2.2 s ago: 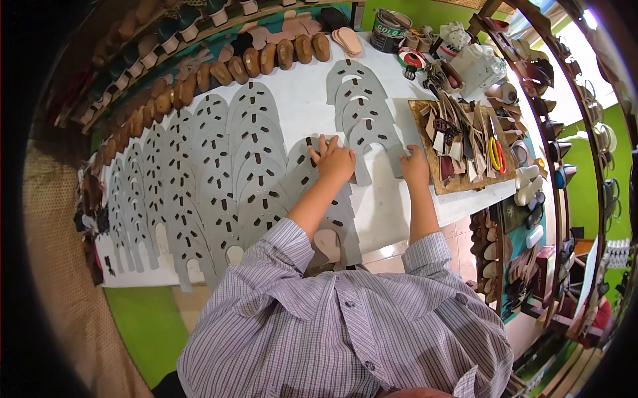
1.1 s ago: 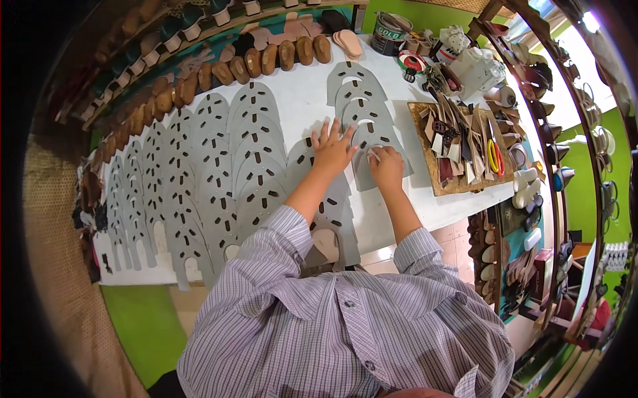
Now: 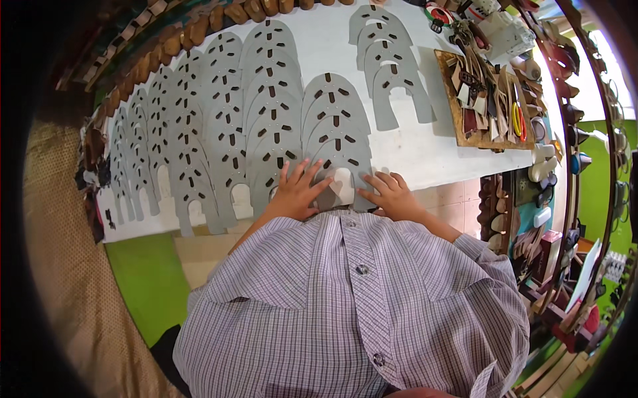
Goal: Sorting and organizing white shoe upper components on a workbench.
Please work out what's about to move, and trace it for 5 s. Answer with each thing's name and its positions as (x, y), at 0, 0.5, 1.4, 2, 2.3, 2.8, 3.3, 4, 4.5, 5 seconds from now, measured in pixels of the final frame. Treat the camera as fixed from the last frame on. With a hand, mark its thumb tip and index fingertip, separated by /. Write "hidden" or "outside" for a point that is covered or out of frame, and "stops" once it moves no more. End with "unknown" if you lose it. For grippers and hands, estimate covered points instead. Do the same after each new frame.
gray U-shaped shoe upper: (339, 155) (339, 156) (369, 126) (405, 98) (405, 99) (406, 105) stops
gray U-shaped shoe upper: (336, 127) (336, 127) (336, 127) (336, 127) (336, 127) (336, 127) (336, 127) (336, 127) (335, 128) (351, 130)
left hand: (317, 208)/(331, 181) (327, 193)/(327, 182) (369, 115)/(368, 106) (384, 155)/(396, 136) (378, 151)/(376, 145) (402, 157)/(397, 157) (366, 167)/(366, 152) (313, 189)/(312, 177) (316, 176)/(314, 173) (326, 117)/(322, 112)
right hand: (375, 208)/(363, 188) (387, 184)/(385, 177) (438, 124)/(440, 115) (436, 145)/(433, 140) (435, 146)/(432, 142) (442, 145)/(441, 143) (395, 172)/(393, 158) (373, 180)/(365, 176) (376, 172)/(372, 168) (397, 120)/(395, 115)

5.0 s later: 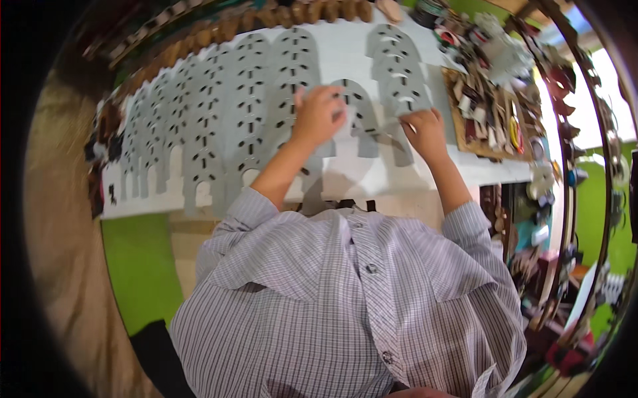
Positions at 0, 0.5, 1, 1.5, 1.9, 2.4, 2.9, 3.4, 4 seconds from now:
gray U-shaped shoe upper: (363, 129) (421, 120) (420, 139) stops
gray U-shaped shoe upper: (350, 103) (350, 103) (350, 103) (350, 103) (350, 103) (347, 110) (348, 111) (343, 53) (344, 35)
left hand: (342, 114)/(339, 110) (402, 135)/(400, 132) (410, 184)/(410, 182) (401, 198)/(403, 191) (342, 142)/(338, 129) (329, 97)/(325, 89) (331, 97)/(329, 92) (327, 58)/(324, 58) (330, 38)/(326, 37)
right hand: (404, 124)/(403, 120) (457, 142)/(453, 137) (455, 180)/(451, 176) (451, 187)/(446, 181) (408, 158)/(405, 150) (364, 101)/(368, 97) (366, 99)/(370, 96) (360, 57)/(367, 59) (362, 40)/(366, 40)

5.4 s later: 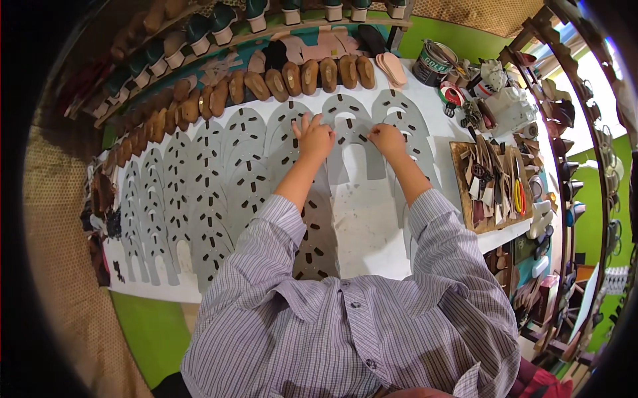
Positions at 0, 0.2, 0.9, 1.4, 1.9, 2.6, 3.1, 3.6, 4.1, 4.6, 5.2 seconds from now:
gray U-shaped shoe upper: (309, 267) (309, 267) (309, 267) (309, 267) (311, 269) (361, 163) (356, 159) stops
gray U-shaped shoe upper: (307, 244) (307, 244) (307, 244) (307, 244) (307, 244) (307, 244) (307, 244) (307, 244) (316, 244) (365, 189) (364, 190)
left hand: (334, 135)/(330, 135) (333, 132)/(328, 130) (291, 222)/(284, 212) (295, 263)/(289, 256) (294, 267)/(289, 268) (344, 164)/(338, 164) (323, 170)/(316, 166) (290, 256)/(283, 241) (299, 251)/(294, 249) (348, 192)/(342, 194) (297, 227)/(288, 217)
right hand: (368, 138)/(372, 137) (366, 134)/(372, 133) (334, 222)/(335, 217) (328, 254)/(329, 240) (330, 264)/(332, 258) (378, 158)/(380, 155) (365, 169)/(365, 164) (330, 254)/(330, 238) (341, 248)/(342, 241) (386, 190)/(389, 187) (342, 225)/(342, 217)

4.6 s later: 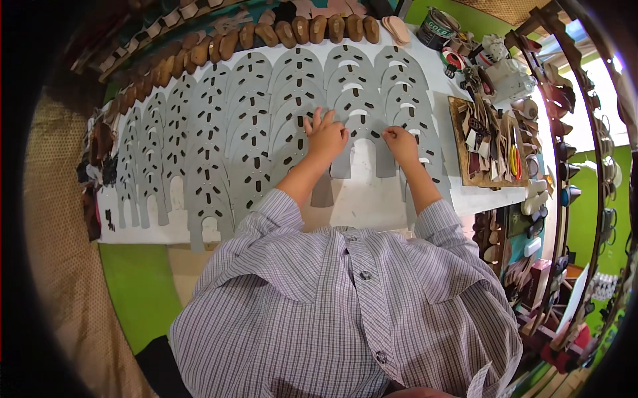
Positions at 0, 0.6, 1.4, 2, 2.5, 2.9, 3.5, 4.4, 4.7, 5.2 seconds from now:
gray U-shaped shoe upper: (301, 151) (301, 151) (301, 155) (364, 153) (366, 159) stops
gray U-shaped shoe upper: (300, 127) (300, 127) (300, 127) (300, 127) (300, 127) (300, 127) (300, 127) (340, 150) (368, 185) (368, 185)
left hand: (346, 133)/(340, 135) (293, 164)/(285, 154) (282, 168)/(278, 167) (348, 165)/(343, 167) (341, 175)/(333, 176) (337, 183)/(327, 183) (286, 166)/(271, 155) (313, 181)/(312, 179) (342, 212)/(339, 210) (337, 210)/(331, 210)
right hand: (384, 135)/(387, 134) (338, 163)/(339, 155) (318, 172)/(323, 165) (384, 164)/(385, 161) (386, 170)/(390, 160) (380, 177)/(381, 166) (326, 162)/(331, 148) (367, 175)/(370, 171) (392, 204)/(394, 202) (390, 204)/(394, 203)

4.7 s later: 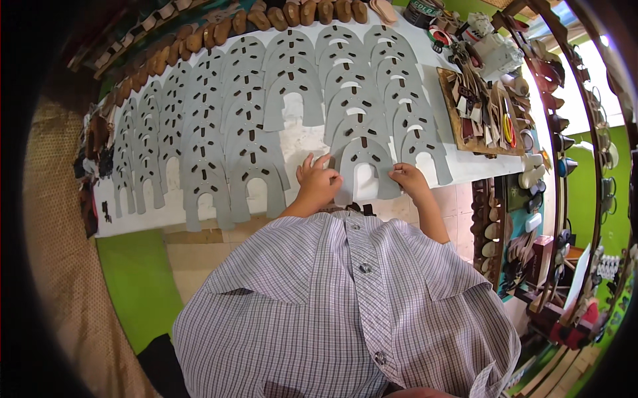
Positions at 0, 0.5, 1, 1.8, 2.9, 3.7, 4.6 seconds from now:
gray U-shaped shoe upper: (364, 152) (368, 155) (369, 157) (351, 158) stops
left hand: (339, 181)/(336, 180) (334, 181)/(329, 181) (331, 166)/(326, 165) (273, 135)/(266, 129) (279, 90)/(272, 93) (281, 93)/(276, 97) (278, 107)/(273, 114)
right hand: (389, 172)/(391, 171) (387, 173)/(392, 173) (385, 164)/(389, 162) (336, 139)/(336, 130) (317, 88)/(326, 76) (315, 85)/(327, 74) (324, 101)/(336, 94)

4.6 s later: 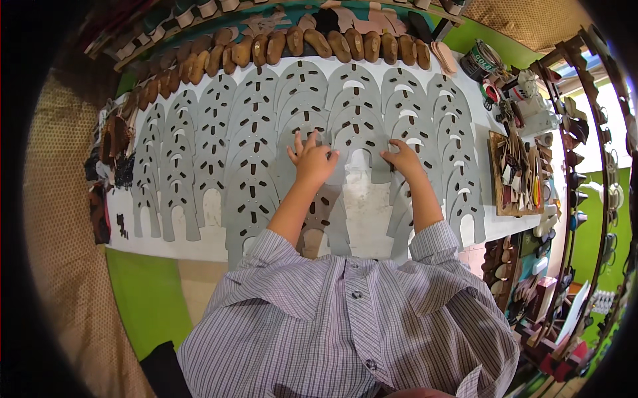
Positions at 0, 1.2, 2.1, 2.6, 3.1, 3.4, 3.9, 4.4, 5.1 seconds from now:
gray U-shaped shoe upper: (357, 137) (356, 142) (357, 150) (358, 156) stops
gray U-shaped shoe upper: (312, 218) (312, 218) (312, 218) (312, 218) (312, 218) (312, 218) (312, 218) (312, 218) (360, 194)
left hand: (336, 152)/(327, 157) (330, 183)/(323, 188) (332, 166)/(326, 168) (332, 172)/(326, 178) (331, 195)/(323, 200) (332, 199)/(325, 202) (298, 222)/(289, 205) (295, 234)/(286, 228) (344, 205)/(335, 206)
right hand: (381, 151)/(391, 143) (383, 176)/(389, 179) (381, 163)/(387, 164) (382, 168)/(388, 178) (382, 192)/(398, 202) (385, 193)/(400, 205) (351, 223)/(358, 221) (333, 238)/(340, 231) (386, 203)/(392, 196)

